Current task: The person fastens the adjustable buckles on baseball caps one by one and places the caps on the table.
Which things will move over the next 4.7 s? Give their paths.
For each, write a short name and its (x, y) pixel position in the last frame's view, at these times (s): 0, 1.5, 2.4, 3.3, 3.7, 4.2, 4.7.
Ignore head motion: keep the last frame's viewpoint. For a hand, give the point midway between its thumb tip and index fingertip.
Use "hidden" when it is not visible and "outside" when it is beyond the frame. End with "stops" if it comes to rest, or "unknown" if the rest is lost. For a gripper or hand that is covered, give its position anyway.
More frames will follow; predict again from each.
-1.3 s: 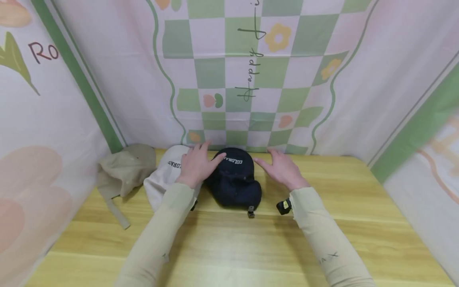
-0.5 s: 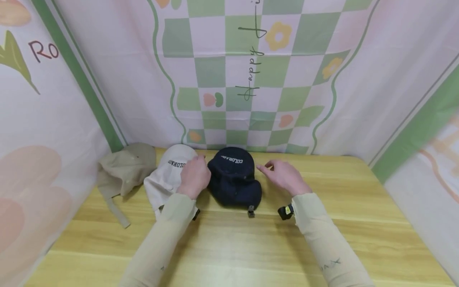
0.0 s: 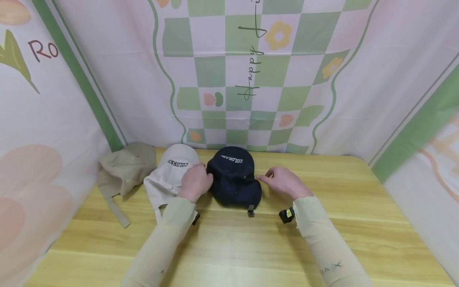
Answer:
navy baseball cap: (234, 177) (235, 175) (237, 169) (243, 165) (244, 162) (244, 159) (245, 152)
left hand: (217, 172) (220, 180) (216, 178) (225, 189) (232, 180) (230, 166) (234, 164)
right hand: (270, 178) (265, 184) (267, 163) (271, 152) (273, 149) (275, 149) (278, 149)

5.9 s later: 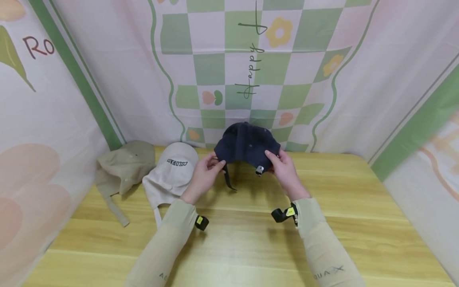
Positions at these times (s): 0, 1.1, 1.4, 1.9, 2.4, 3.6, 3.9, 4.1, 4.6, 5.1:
navy baseball cap: (247, 145) (248, 138) (247, 138) (246, 135) (247, 134) (242, 137) stops
left hand: (234, 159) (234, 158) (233, 156) (231, 152) (234, 155) (242, 163) stops
right hand: (276, 148) (282, 155) (279, 151) (273, 154) (273, 155) (270, 155) (270, 156) (271, 156) (268, 158) (264, 159)

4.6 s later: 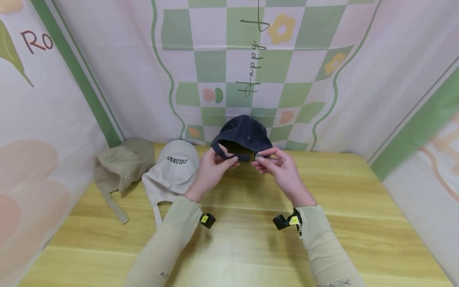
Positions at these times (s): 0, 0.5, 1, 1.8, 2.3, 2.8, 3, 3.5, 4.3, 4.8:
left hand: (242, 157) (242, 158) (243, 158) (245, 159) (246, 157) stops
right hand: (269, 157) (264, 157) (262, 158) stops

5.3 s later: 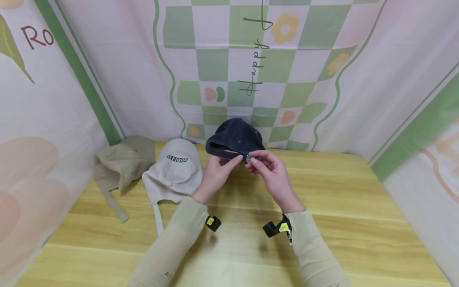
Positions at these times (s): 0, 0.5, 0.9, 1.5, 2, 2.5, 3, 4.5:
left hand: (250, 156) (251, 157) (252, 157) (252, 158) (252, 157) (241, 148) (230, 145) (232, 148)
right hand: (260, 157) (259, 157) (258, 159) (261, 159) (262, 162) (264, 162) (270, 162) (275, 162)

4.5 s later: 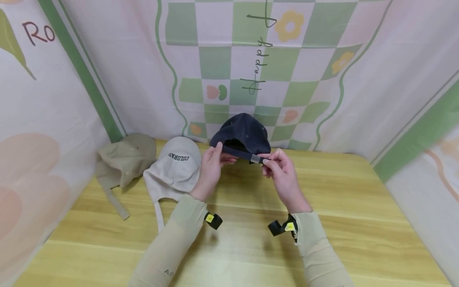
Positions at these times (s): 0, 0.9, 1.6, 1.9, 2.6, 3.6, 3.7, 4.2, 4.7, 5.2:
right hand: (277, 161) (266, 163) (273, 162) (276, 162) (271, 163) (259, 164) (262, 162) (264, 157) stops

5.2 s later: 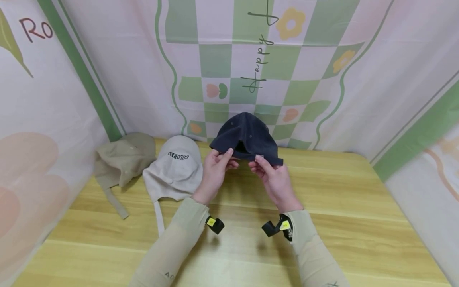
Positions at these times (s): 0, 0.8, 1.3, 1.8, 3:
navy baseball cap: (245, 137) (250, 139) (246, 143) (247, 149) (259, 151)
left hand: (242, 149) (233, 140) (228, 143) (224, 144) (240, 144)
right hand: (266, 154) (274, 155) (272, 158) (279, 150) (300, 145)

